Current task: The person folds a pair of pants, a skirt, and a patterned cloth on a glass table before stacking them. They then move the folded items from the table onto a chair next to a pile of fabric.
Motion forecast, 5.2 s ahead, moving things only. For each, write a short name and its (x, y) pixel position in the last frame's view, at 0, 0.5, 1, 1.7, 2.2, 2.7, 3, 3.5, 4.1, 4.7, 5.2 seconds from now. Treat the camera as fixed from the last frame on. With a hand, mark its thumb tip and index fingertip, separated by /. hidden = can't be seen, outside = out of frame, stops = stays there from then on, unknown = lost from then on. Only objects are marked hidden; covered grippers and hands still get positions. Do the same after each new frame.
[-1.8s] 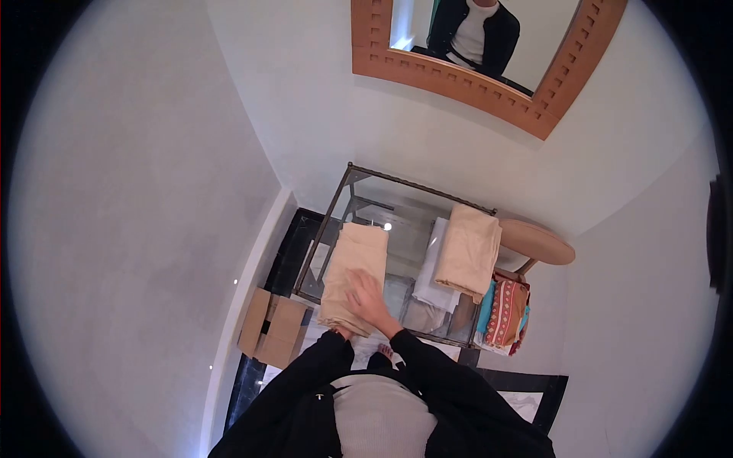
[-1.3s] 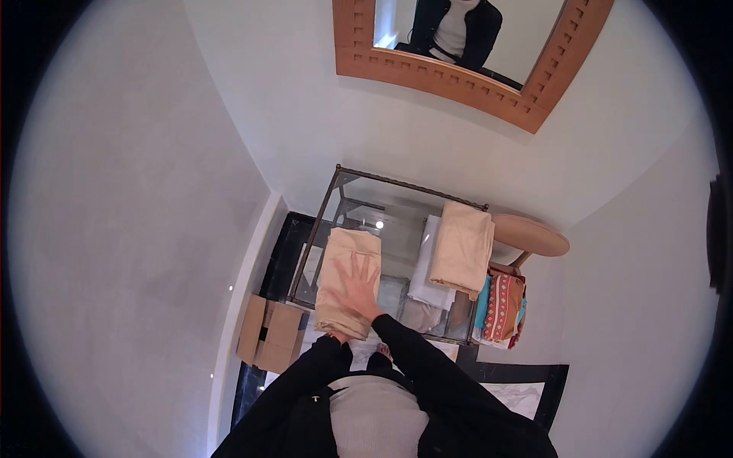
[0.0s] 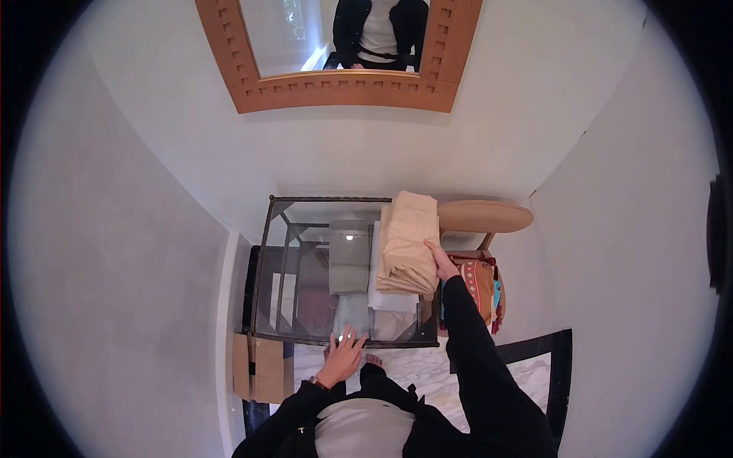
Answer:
beige polka-dot cloth with red patterned border: (478, 290) (478, 290) (478, 290) (478, 285) (505, 305) (382, 374) (342, 388) (293, 367) (267, 385) (269, 382) (287, 365)
folded turquoise cloth: (497, 293) (497, 293) (497, 293) (497, 293) (497, 293) (497, 293) (497, 293) (497, 293) (474, 281) (478, 291) (478, 296)
left hand: (361, 354)/(366, 335) (367, 351)/(371, 334) (372, 350)/(375, 334) (347, 354)/(352, 341) (373, 357)/(376, 343) (363, 366)/(377, 365) (319, 378)/(329, 368) (295, 368)/(299, 359) (369, 365)/(364, 358) (317, 361)/(317, 356) (264, 379)/(273, 366)
right hand: (425, 238)/(419, 239) (398, 251)/(420, 230) (403, 265)/(416, 246) (476, 307)/(480, 301) (524, 306)/(527, 299) (374, 424)/(382, 400) (370, 410)/(385, 387) (453, 332)/(457, 329) (444, 305)/(463, 297) (483, 307)/(490, 300) (406, 326)/(411, 307)

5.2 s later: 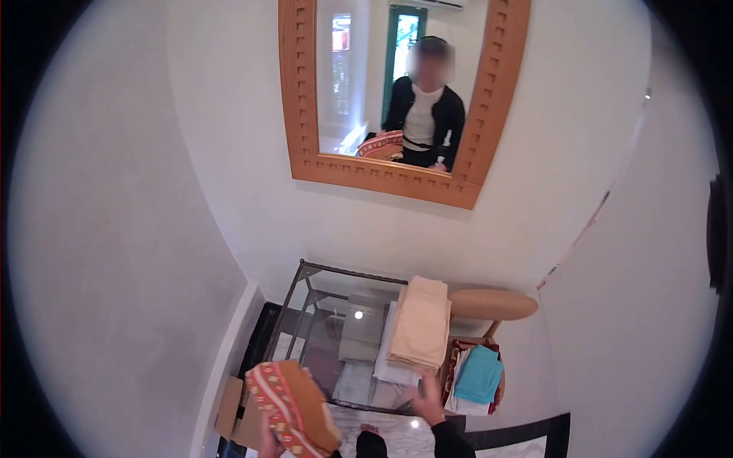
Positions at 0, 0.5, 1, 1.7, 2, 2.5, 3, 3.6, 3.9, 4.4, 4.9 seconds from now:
beige polka-dot cloth with red patterned border: (293, 408) (350, 455) outside outside outside outside outside outside outside outside outside
left hand: (270, 414)/(279, 406) (329, 454)/(335, 444) outside outside (261, 438)/(264, 437) (236, 424)/(243, 421) (221, 431)/(222, 421) outside outside outside outside
right hand: (411, 390)/(418, 374) outside outside outside outside outside (453, 455)/(449, 446) outside/(334, 456) outside/(369, 453) outside outside

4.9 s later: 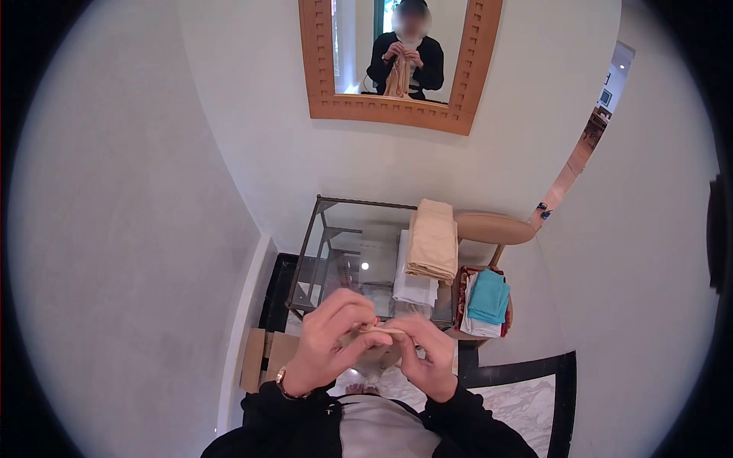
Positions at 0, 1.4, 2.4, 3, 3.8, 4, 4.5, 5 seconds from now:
beige polka-dot cloth with red patterned border: (381, 340) (409, 330) (465, 306) (418, 309) (337, 320) (344, 388) (369, 438) (388, 399)
left hand: (388, 332)/(373, 318) (350, 339)/(351, 324) (316, 344)/(323, 336) (194, 297)/(198, 289) (85, 268)/(82, 257) (65, 327)/(61, 322) (255, 207)/(265, 205) (390, 246)/(392, 241)
right hand: (392, 335)/(387, 322) (477, 293)/(476, 284) (660, 175)/(650, 167) (692, 177)/(685, 167) (665, 271)/(667, 262) (660, 338)/(667, 329) (464, 228)/(465, 215) (412, 245)/(406, 236)

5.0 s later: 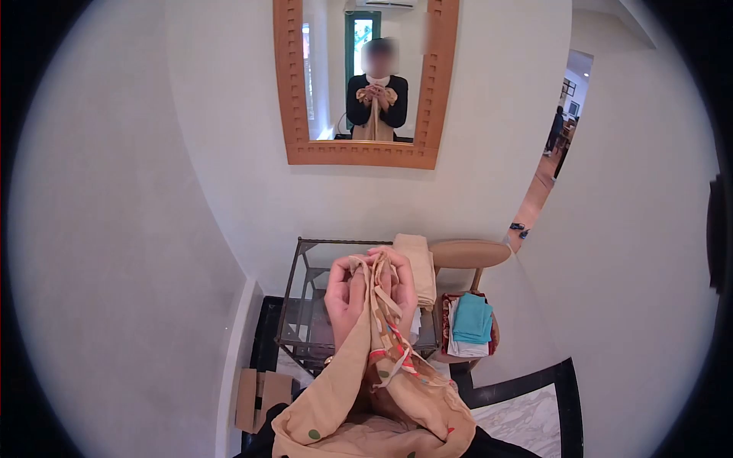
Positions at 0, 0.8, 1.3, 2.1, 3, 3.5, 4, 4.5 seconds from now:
beige polka-dot cloth with red patterned border: (372, 395) (386, 389) (407, 344) (427, 302) (423, 322) (387, 316) (372, 280) (370, 301)
left hand: (360, 266)/(362, 262) (368, 283)/(366, 272) outside/(356, 441) (320, 386)/(326, 352) (342, 381)/(331, 368) (245, 301)/(234, 293) (174, 191)/(173, 186) (173, 222)/(171, 218)
right hand: (377, 263)/(372, 256) (364, 287)/(361, 282) (450, 230)/(442, 232) (475, 209)/(463, 220) (532, 223)/(520, 217) (540, 223)/(528, 218) (545, 169)/(533, 168) (515, 185)/(502, 189)

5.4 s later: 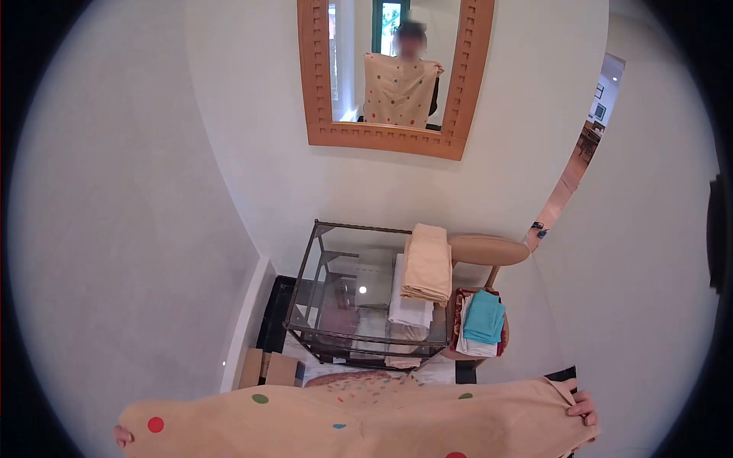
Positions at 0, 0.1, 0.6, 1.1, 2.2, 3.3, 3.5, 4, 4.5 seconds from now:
beige polka-dot cloth with red patterned border: (361, 418) (361, 424) (377, 417) (403, 379) (326, 335) (177, 260) (173, 254) (196, 256) (201, 275)
left hand: (149, 359)/(144, 347) (177, 354)/(174, 340) (359, 352)/(363, 334) (374, 388)/(367, 369) (237, 357)/(220, 333) (73, 191)/(72, 192) (71, 175)/(73, 164) (89, 163)/(101, 152) (96, 164)/(106, 153)
right hand: (578, 444)/(587, 418) (571, 442)/(581, 412) (362, 352)/(373, 322) (391, 315)/(402, 294) (384, 247)/(376, 249) (159, 135)/(169, 143) (156, 116)/(165, 124) (207, 113)/(201, 116) (146, 188)/(163, 154)

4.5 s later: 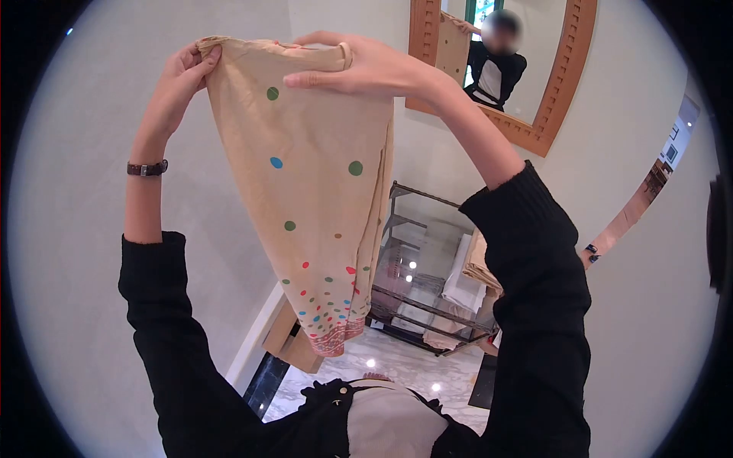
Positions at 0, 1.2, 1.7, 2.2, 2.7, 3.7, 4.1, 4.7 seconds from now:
beige polka-dot cloth with red patterned border: (312, 183) (288, 165) (388, 106) (478, 264) (497, 279) (477, 279) (437, 245) (418, 256)
left hand: (217, 49)/(226, 46) (289, 137)/(253, 119) (343, 198)/(350, 183) (428, 294)/(441, 278) (426, 297)/(438, 278) (449, 322)/(454, 308) (465, 292)/(473, 300) (439, 322)/(442, 322)
right hand: (296, 72)/(304, 55) (279, 24)/(276, 29) outside (636, 209)/(623, 209) (657, 284)/(644, 281) (631, 242)/(624, 246) (499, 173)/(488, 173) (364, 207)/(378, 209)

